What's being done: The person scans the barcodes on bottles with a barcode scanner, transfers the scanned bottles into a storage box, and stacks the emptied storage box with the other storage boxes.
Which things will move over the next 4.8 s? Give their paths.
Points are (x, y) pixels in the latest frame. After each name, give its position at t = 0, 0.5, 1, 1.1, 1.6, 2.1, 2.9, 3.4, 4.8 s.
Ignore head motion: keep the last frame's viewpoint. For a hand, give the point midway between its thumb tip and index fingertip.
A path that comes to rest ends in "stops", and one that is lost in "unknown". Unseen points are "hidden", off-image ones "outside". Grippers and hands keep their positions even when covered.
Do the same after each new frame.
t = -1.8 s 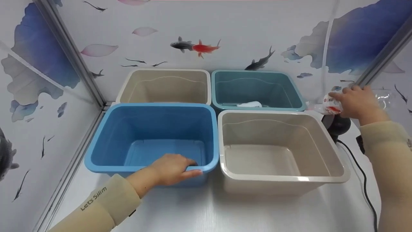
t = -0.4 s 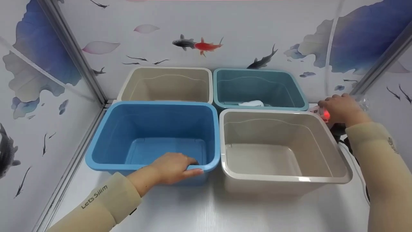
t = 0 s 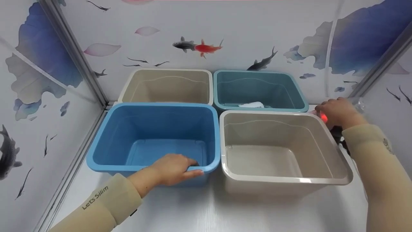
right hand: (321, 121) (320, 122) (317, 121) (317, 121) (326, 124) (326, 119) (326, 113) (327, 112) (325, 115)

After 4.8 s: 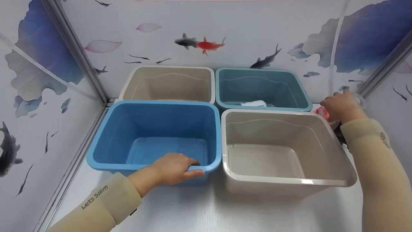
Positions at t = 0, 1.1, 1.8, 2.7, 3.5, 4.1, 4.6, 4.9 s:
clear plastic bottle with red and white label: (336, 108) (337, 105) (337, 107) (349, 98) (349, 78) (311, 69) (278, 68) (266, 69)
right hand: (329, 114) (331, 111) (330, 111) (343, 98) (343, 82) (313, 68) (282, 67) (271, 70)

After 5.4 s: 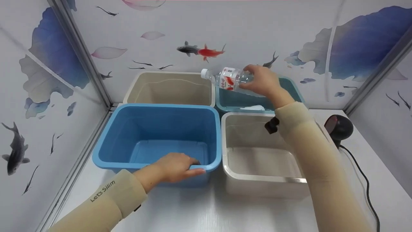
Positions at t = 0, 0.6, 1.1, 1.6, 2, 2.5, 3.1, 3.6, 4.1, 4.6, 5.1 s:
clear plastic bottle with red and white label: (235, 80) (200, 92) (197, 96) (196, 96) (195, 98) (189, 99) (183, 104) stops
left hand: (205, 170) (205, 169) (205, 170) (205, 169) (205, 170) (205, 170) (205, 170) (206, 167) (208, 162) unknown
right hand: (243, 79) (211, 90) (209, 93) (210, 92) (207, 92) (204, 93) (210, 97) (218, 99) (228, 99) (234, 100) (243, 103)

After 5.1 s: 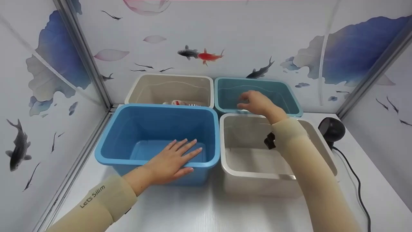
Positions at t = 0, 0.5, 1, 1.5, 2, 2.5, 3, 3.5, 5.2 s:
beige plastic storage box: (274, 151) (274, 151) (274, 151) (274, 151) (274, 151) (276, 153) (283, 157) (298, 147) (298, 111)
left hand: (202, 160) (202, 161) (215, 160) unknown
right hand: (241, 104) (249, 106) (272, 110) (298, 119) (319, 133) (320, 152) (326, 152) (346, 145) unknown

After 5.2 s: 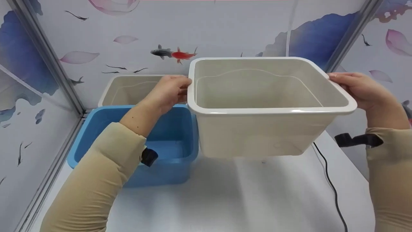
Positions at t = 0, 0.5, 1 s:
beige plastic storage box: (265, 100) (251, 90) (216, 89)
left hand: (198, 84) (182, 71) (151, 71)

